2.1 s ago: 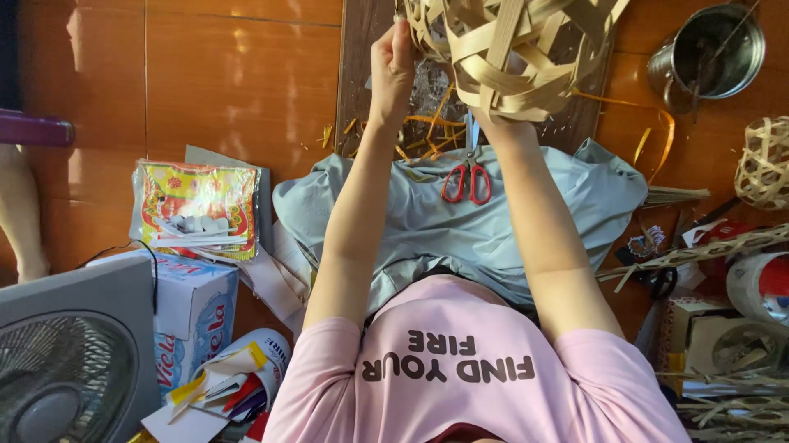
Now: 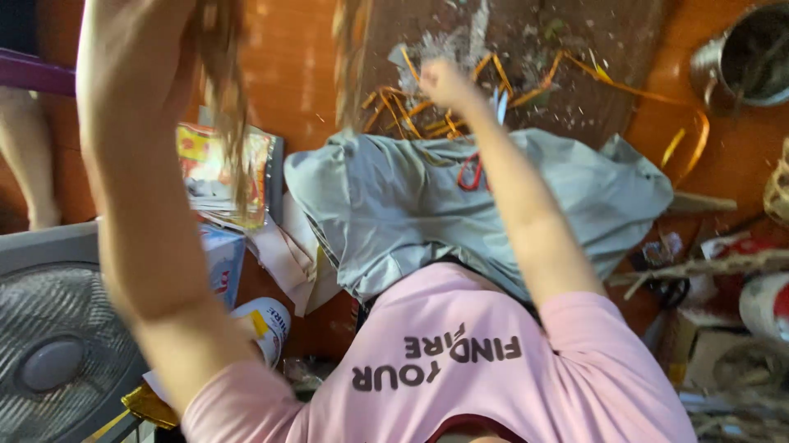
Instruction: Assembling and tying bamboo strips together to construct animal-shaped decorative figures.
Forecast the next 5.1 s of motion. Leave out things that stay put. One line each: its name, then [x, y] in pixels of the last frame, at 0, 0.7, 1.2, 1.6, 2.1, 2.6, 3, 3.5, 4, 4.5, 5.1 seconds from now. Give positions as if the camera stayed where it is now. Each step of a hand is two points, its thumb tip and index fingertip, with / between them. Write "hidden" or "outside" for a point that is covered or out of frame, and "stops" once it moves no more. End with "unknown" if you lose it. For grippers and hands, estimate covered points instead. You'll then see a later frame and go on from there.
woven bamboo animal figure: [234, 62] [161, 146] [301, 157] [306, 155] [308, 156] [295, 160] [320, 158] [327, 156] [324, 153] [335, 150] [338, 151]
short orange ribbon piece: [413, 68] [426, 103] [383, 198] [388, 194] [378, 184] [372, 186] [395, 203] [379, 210] [381, 192] [383, 193] [405, 186]
left hand: outside/[198, 16] [230, 170]/[257, 191] [348, 178]/[366, 195] [347, 188]/[368, 184] [356, 195]/[359, 188] [350, 176]/[349, 181] [387, 194]/[381, 182] [387, 191]/[379, 189] [377, 185]/[374, 174] [366, 197]/[358, 192] [390, 184]/[387, 184]
right hand: [422, 81]/[425, 78] [436, 118]/[435, 114] [398, 203]/[401, 205] [382, 193]/[389, 194] [375, 193]/[381, 188] [379, 190]/[386, 187] [388, 185]/[381, 187] [393, 190]/[393, 186] [394, 186]/[388, 173] [414, 192]/[406, 189] [401, 194]/[404, 187]

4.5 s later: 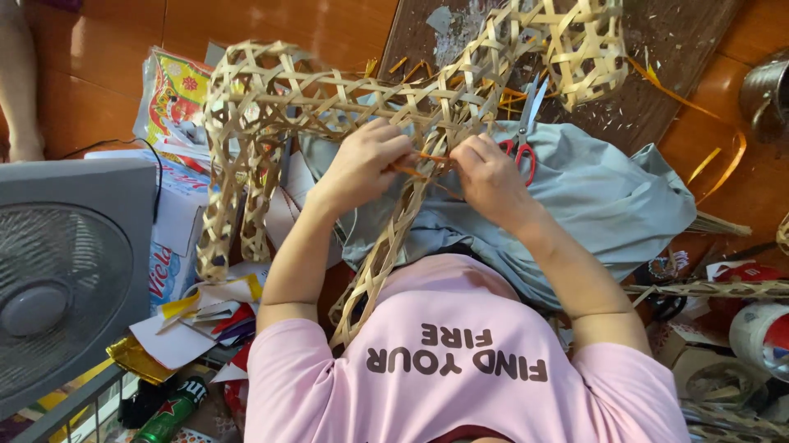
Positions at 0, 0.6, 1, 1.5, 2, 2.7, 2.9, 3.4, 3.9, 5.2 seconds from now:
woven bamboo animal figure: [382, 102] [380, 103] [384, 107] [386, 114] [384, 114] [396, 113] [396, 111] [405, 115] [403, 108] [409, 111]
red-handled scissors: [520, 139] [520, 139] [520, 139] [520, 139] [520, 139] [520, 139] [520, 139] [511, 140] [538, 189] [509, 188]
short orange ribbon piece: [429, 160] [452, 155] [474, 147] [440, 163] [439, 156] [441, 199] [452, 164] [462, 207] [425, 108] [487, 128]
left hand: [410, 162]/[403, 156] [435, 150]/[431, 149] [441, 161]/[431, 156] [440, 176]/[438, 164] [436, 155]/[435, 134] [441, 175]/[429, 167] [429, 178]/[421, 172] [455, 169]/[456, 167] [442, 144]/[449, 144] [478, 162]/[468, 158]
right hand: [461, 163]/[455, 158] [445, 163]/[450, 155] [447, 174]/[451, 171] [443, 173]/[450, 168] [442, 172]/[442, 162] [455, 167]/[448, 161] [473, 157]/[480, 150] [493, 150]/[513, 132] [522, 199]/[519, 179] [506, 200]/[516, 181]

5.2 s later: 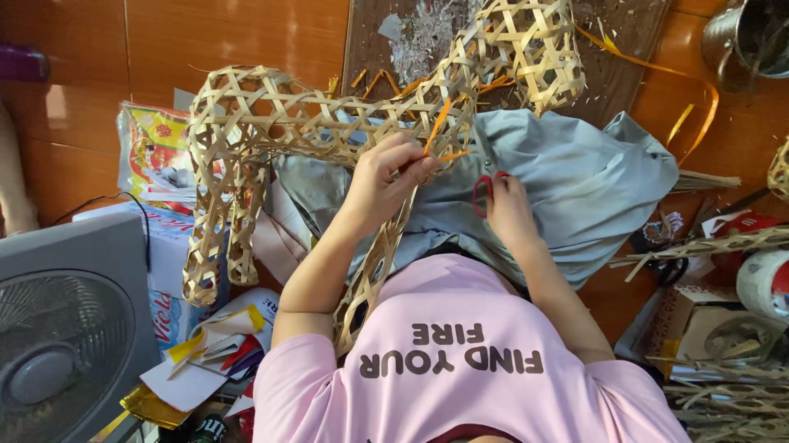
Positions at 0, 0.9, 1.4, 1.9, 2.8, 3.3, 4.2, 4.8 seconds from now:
woven bamboo animal figure: [360, 126] [355, 108] outside outside outside outside outside outside
red-handled scissors: [487, 182] [491, 160] stops
short orange ribbon piece: [438, 129] [515, 146] [509, 139] [513, 43] outside [453, 4] [415, 36] [429, 13]
left hand: [435, 164]/[427, 161] [444, 108]/[430, 73] outside unknown
right hand: [488, 194]/[494, 174] [519, 148]/[505, 160] [512, 145]/[496, 156] [506, 72]/[515, 50] [428, 6]/outside [429, 7]/outside outside outside

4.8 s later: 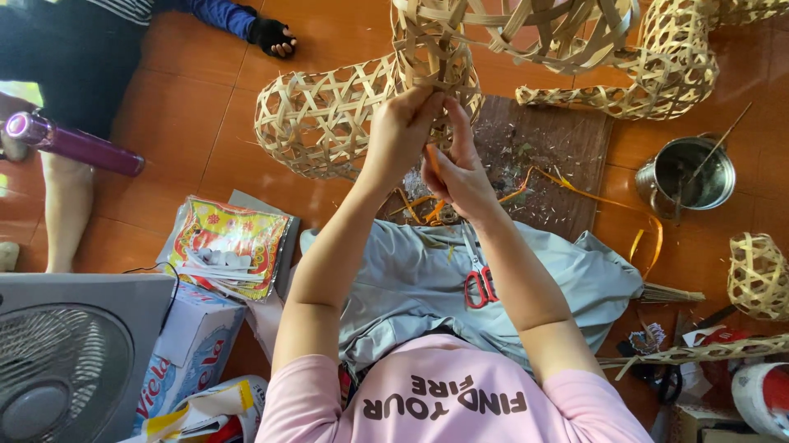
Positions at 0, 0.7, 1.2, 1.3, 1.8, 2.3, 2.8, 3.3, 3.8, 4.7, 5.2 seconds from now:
woven bamboo animal figure: [413, 74] [415, 74] [415, 73] [416, 74] [416, 77] [420, 77] [428, 84] [415, 92] stops
short orange ribbon piece: [433, 158] [458, 124] [456, 118] [453, 114] [436, 131] [441, 125] [447, 126] [458, 123] [452, 119] [457, 127] [460, 127]
left hand: [439, 96]/[440, 95] [437, 99]/[445, 90] [440, 101]/[447, 85] [441, 103]/[448, 81] [431, 116]/[429, 97] [427, 114]/[419, 110] [432, 149]/[431, 139] [450, 133]/[451, 121] [443, 136]/[438, 127] [455, 161]/[458, 137] [452, 161]/[464, 142]
right hand: [431, 146]/[447, 99] [472, 132]/[475, 125] [470, 115]/[474, 122] [461, 110]/[463, 115] [447, 117]/[434, 97] [450, 138]/[449, 105] [460, 117]/[470, 118] [461, 132]/[472, 128] [463, 123]/[465, 117] [471, 123]/[475, 119] [471, 124]/[477, 123]

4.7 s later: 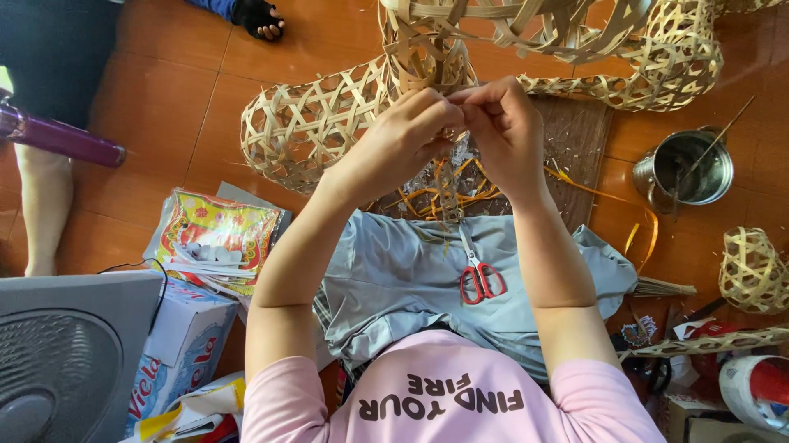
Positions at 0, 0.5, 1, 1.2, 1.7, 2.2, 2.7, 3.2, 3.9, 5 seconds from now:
woven bamboo animal figure: [407, 74] [409, 74] [410, 74] [409, 77] [417, 78] [408, 76] [409, 74] [404, 78] [406, 82] [428, 82]
short orange ribbon piece: [454, 111] [458, 111] [453, 126] [455, 112] [466, 98] [470, 101] [467, 98] [463, 95] [441, 110] [471, 105]
left hand: [452, 146]/[455, 121] [449, 146]/[461, 127] [442, 136]/[436, 123] [445, 139]/[445, 127] [419, 136]/[428, 116] [441, 116]/[435, 113] [439, 111]/[431, 106] [438, 128]/[436, 115] [427, 121]/[425, 107] [425, 153]/[391, 85]
right hand: [468, 107]/[473, 103] [468, 107]/[474, 107] [450, 134]/[460, 130] [450, 124]/[456, 112] [471, 92]/[484, 101] [477, 92]/[483, 106] [441, 117]/[453, 111] [451, 106]/[450, 98] [443, 117]/[438, 103] [475, 269]/[477, 245]

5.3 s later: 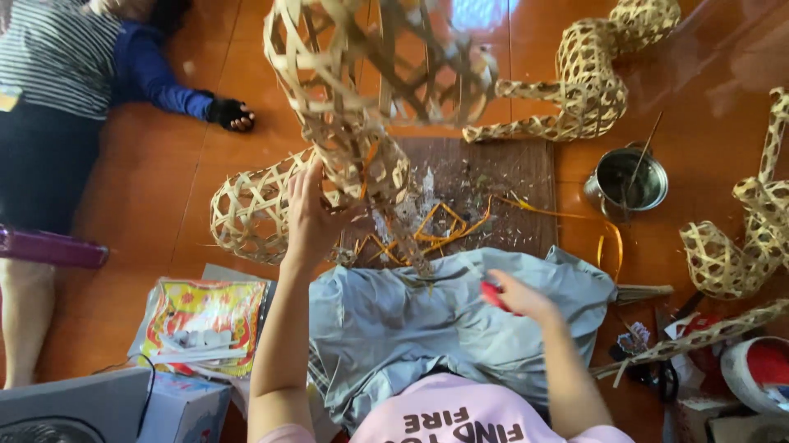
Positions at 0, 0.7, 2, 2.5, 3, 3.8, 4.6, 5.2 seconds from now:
woven bamboo animal figure: [351, 141] [372, 142] [377, 140] [392, 122] [373, 163] [430, 173] [473, 204] [410, 140]
red-handled scissors: [493, 293] [505, 189] [516, 169] [553, 228] [558, 245] stops
left hand: [362, 206]/[323, 154] [372, 212]/[336, 163] [376, 206]/[342, 164] [353, 173]/[334, 122] [340, 172]/[339, 154] [378, 219]/[373, 194] [397, 215]/[387, 187] [388, 224]/[379, 208]
right hand: [482, 295]/[485, 272] [481, 207]/[496, 175] [490, 179]/[508, 152] [550, 224]/[552, 212] [439, 208]/[438, 184] [438, 218]/[439, 193] [459, 211]/[463, 191] [439, 193]/[446, 170]

